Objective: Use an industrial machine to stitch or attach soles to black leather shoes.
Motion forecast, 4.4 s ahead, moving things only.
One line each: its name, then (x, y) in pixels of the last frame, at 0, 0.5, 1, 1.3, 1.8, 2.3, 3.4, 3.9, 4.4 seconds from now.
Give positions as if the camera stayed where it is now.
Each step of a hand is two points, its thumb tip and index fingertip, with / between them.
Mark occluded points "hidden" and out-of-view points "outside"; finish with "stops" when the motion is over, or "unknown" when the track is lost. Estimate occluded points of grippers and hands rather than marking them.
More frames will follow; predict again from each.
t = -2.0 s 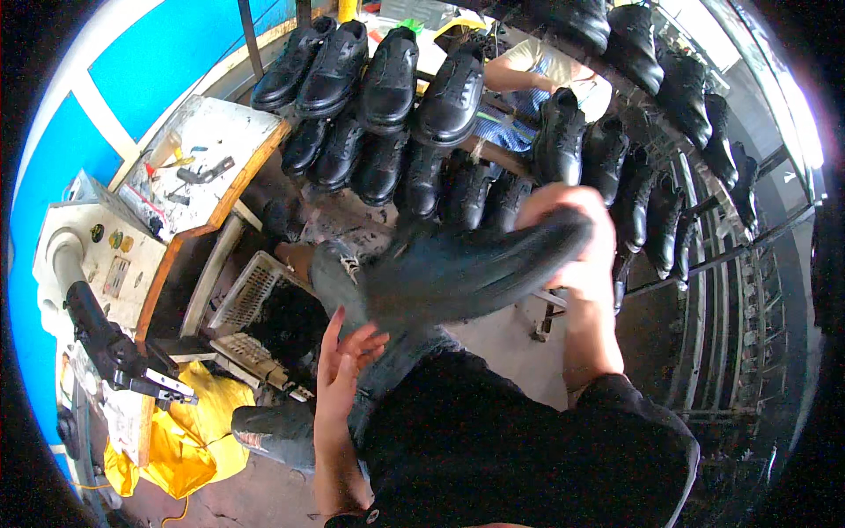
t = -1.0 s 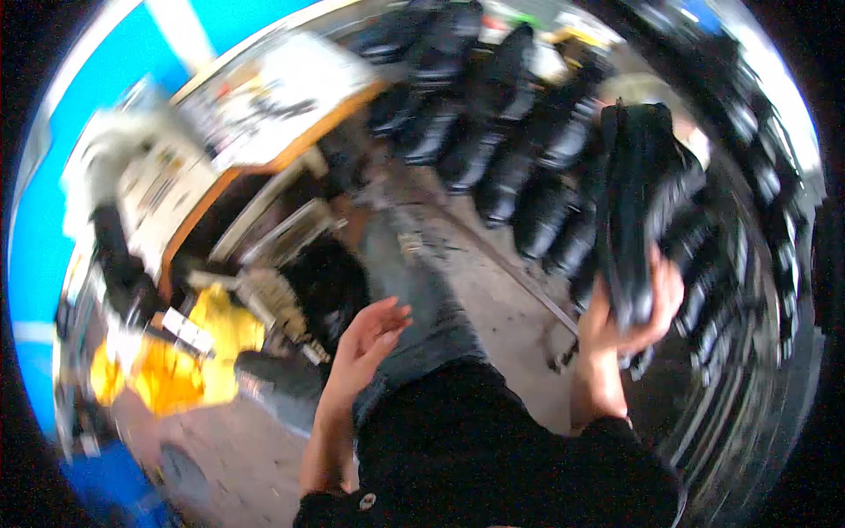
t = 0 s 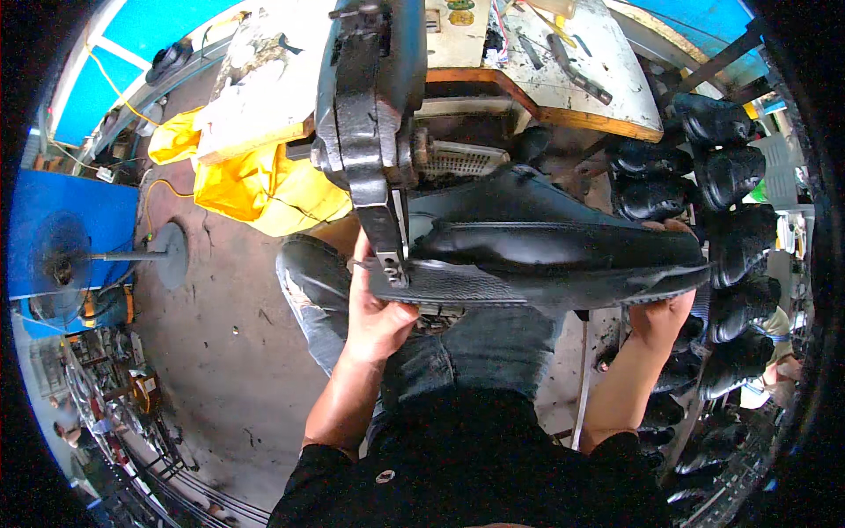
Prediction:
black leather shoe: (535, 248) (403, 248) (383, 242) (380, 243) (409, 266) (450, 256) (475, 250) (372, 253) (428, 258)
left hand: (409, 312)/(376, 227) (302, 304)/(270, 217) (275, 286)/(253, 235) (384, 304)/(349, 221) (401, 308)/(382, 250) (425, 315)/(407, 242) (365, 296)/(364, 250) (328, 310)/(252, 250) (406, 307)/(392, 234)
right hand: (651, 276)/(669, 221) (521, 292)/(551, 213) (459, 288)/(489, 214) (422, 293)/(445, 221) (419, 312)/(425, 227) (480, 302)/(490, 221) (552, 306)/(602, 177) (434, 310)/(449, 197) (431, 303)/(428, 204)

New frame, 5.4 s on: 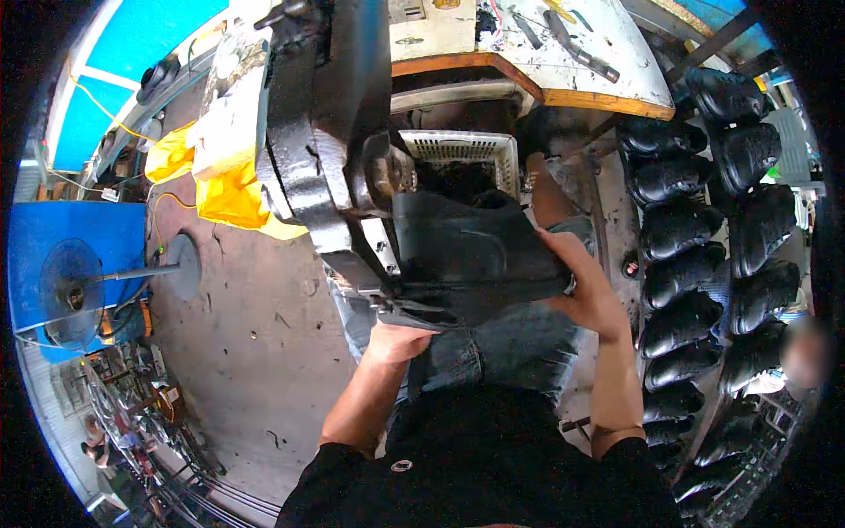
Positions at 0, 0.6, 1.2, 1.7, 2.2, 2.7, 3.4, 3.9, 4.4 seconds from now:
black leather shoe: (475, 261) (447, 263) (498, 240) (513, 234) (452, 261) (453, 262) (469, 262) (464, 268) (473, 262)
left hand: (435, 326)/(425, 277) (460, 331)/(401, 235) (358, 318)/(357, 280) (365, 286)/(355, 266) (441, 341)/(396, 235) (435, 340)/(394, 258) (433, 332)/(381, 245) (435, 342)/(386, 239) (435, 335)/(372, 236)
right hand: (544, 300)/(540, 231) (467, 317)/(474, 245) (497, 306)/(516, 251) (513, 304)/(535, 247) (498, 312)/(503, 242) (504, 304)/(501, 231) (535, 303)/(526, 237) (526, 309)/(522, 247) (561, 299)/(546, 235)

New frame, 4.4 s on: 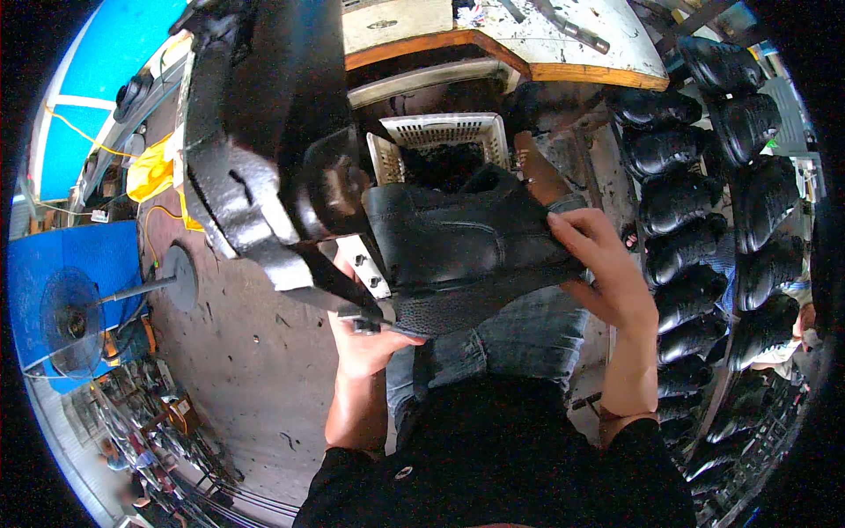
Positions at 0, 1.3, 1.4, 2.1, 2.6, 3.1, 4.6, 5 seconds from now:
black leather shoe: (469, 253) (504, 281) (503, 284) (490, 284) (461, 279) (413, 266) (475, 252) (475, 246)
left hand: (434, 336)/(359, 236) (447, 348)/(407, 296) (443, 348)/(401, 311) (408, 350)/(415, 295) (430, 322)/(397, 250) (381, 304)/(345, 245) (439, 328)/(418, 243) (435, 328)/(407, 237)
right hand: (564, 284)/(545, 220) (673, 209)/(589, 134) (680, 215)/(591, 132) (537, 308)/(532, 227) (440, 316)/(455, 231) (399, 305)/(421, 223) (527, 285)/(542, 203) (537, 275)/(549, 190)

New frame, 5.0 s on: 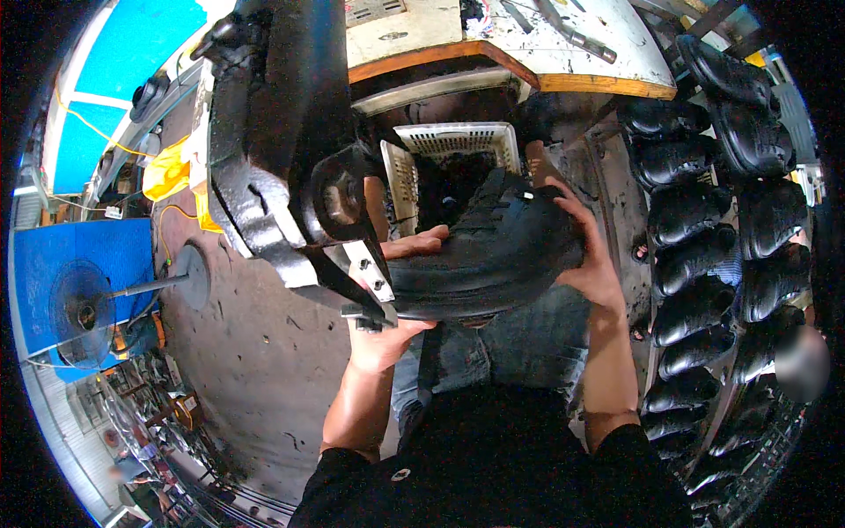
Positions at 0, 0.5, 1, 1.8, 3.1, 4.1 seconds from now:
black leather shoe: (482, 253) (536, 234) (513, 238) (499, 250) (421, 276) (410, 281)
left hand: (440, 330)/(416, 243) (403, 311)/(383, 233) (367, 296)/(366, 247) (348, 313)/(342, 242) (290, 299)/(305, 261) (370, 316)/(351, 284)
right hand: (544, 283)/(556, 200) (595, 265)/(646, 148) (544, 300)/(608, 137) (563, 323)/(630, 205) (457, 328)/(465, 220) (454, 333)/(458, 267)

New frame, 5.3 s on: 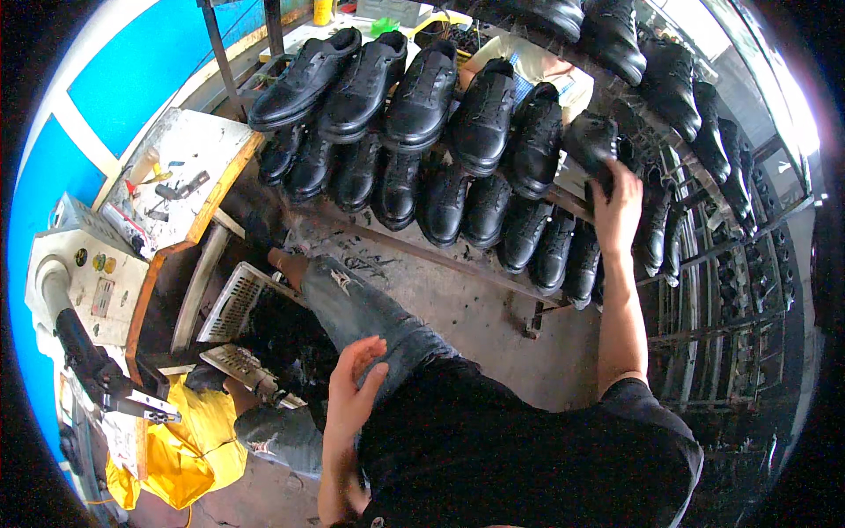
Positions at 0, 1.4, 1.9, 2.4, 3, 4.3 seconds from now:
black leather shoe: (593, 148) (246, 327) (216, 373) (219, 398) (197, 404) (242, 344)
left hand: (385, 368)/(377, 342) (253, 414)/(207, 397) (215, 451)/(187, 429) (224, 470)/(198, 450) (244, 431)/(165, 417) (227, 408)/(206, 393)
right hand: (598, 184)/(611, 160) (304, 237)/(292, 208) (261, 319)/(230, 257) (244, 363)/(205, 321) (225, 401)/(189, 368) (300, 302)/(246, 258)

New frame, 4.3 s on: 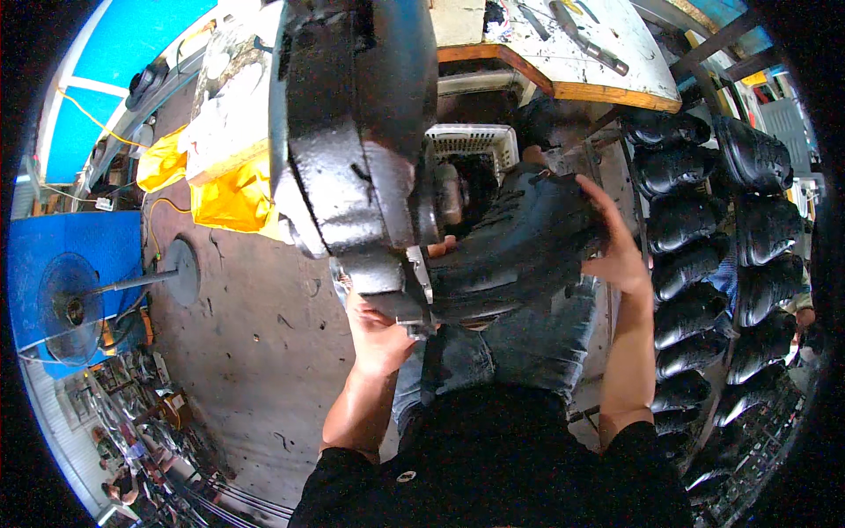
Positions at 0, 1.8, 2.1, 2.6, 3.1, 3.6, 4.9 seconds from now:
black leather shoe: (508, 251) (444, 293) (448, 273) (501, 268) (472, 265) (720, 413) hidden
black leather shoe: hidden hidden hidden hidden hidden (732, 488) (713, 388)
left hand: (442, 315)/(409, 242) (432, 334)/(405, 232) (450, 348)/(394, 243) (453, 331)/(412, 260) (367, 324)/(370, 277) (482, 274)/(481, 245) (543, 351)/(556, 300)
right hand: (574, 272)/(585, 181) (456, 338)/(453, 226) (473, 328)/(500, 201) (578, 301)/(590, 234) (556, 312)/(592, 205) (665, 492)/(699, 489) (672, 481)/(705, 477)

